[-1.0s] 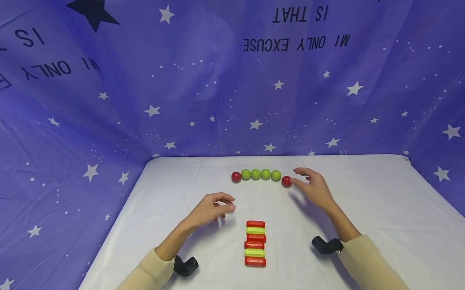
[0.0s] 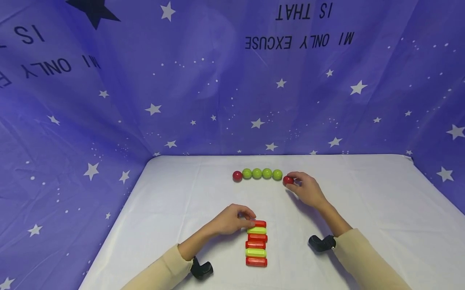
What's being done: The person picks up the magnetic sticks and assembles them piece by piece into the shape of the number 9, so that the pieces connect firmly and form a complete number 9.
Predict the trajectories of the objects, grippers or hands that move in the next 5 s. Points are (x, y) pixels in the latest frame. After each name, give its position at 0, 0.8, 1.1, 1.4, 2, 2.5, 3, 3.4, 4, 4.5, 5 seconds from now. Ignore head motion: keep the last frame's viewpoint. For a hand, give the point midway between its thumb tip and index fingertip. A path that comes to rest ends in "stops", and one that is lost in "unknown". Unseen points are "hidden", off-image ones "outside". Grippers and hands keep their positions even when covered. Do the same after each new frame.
red magnetic ball: (288, 181) (285, 182) (278, 185) (273, 187) (270, 190) (269, 189) (269, 190) (269, 192) (275, 201) stops
right hand: (287, 181) (289, 182) (287, 182) (283, 184) (271, 186) (269, 190) (267, 191) (268, 193) (273, 202) stops

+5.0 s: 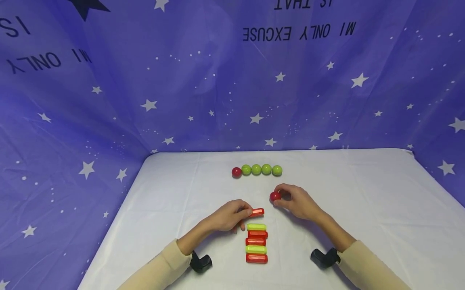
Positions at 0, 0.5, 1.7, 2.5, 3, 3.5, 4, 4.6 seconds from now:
red magnetic stick: (255, 213) (256, 204) (261, 198) stops
left hand: (251, 215) (253, 203) (259, 199) (258, 199) (247, 184) (237, 171) stops

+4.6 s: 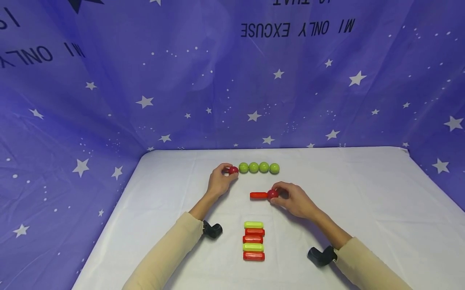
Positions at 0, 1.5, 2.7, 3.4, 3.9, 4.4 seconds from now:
red magnetic ball: (233, 171) (241, 197) stops
left hand: (234, 170) (242, 198) (245, 197) (245, 197) (242, 194) (251, 211)

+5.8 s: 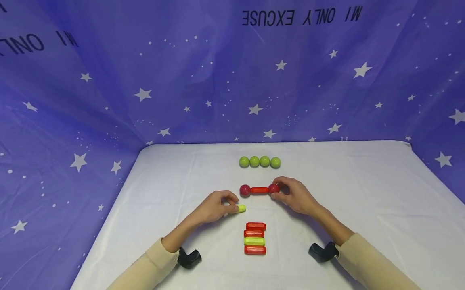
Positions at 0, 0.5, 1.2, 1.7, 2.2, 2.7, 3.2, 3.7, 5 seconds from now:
yellow-green magnetic stick: (238, 209) (239, 210) (241, 209) (245, 207) (245, 205) stops
left hand: (237, 208) (241, 212) (243, 206) (245, 203) (246, 201) (246, 200) (245, 199) stops

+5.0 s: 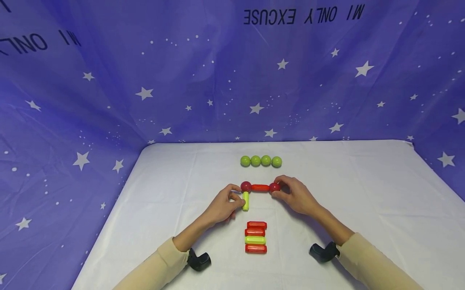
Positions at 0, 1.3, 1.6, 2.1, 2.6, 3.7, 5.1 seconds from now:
green magnetic ball: (246, 161) (246, 161) (245, 161) (245, 162) (244, 162) (246, 179) (247, 212)
left hand: (243, 197) (245, 159) (246, 160) (246, 161) (246, 161) (247, 180) (247, 215)

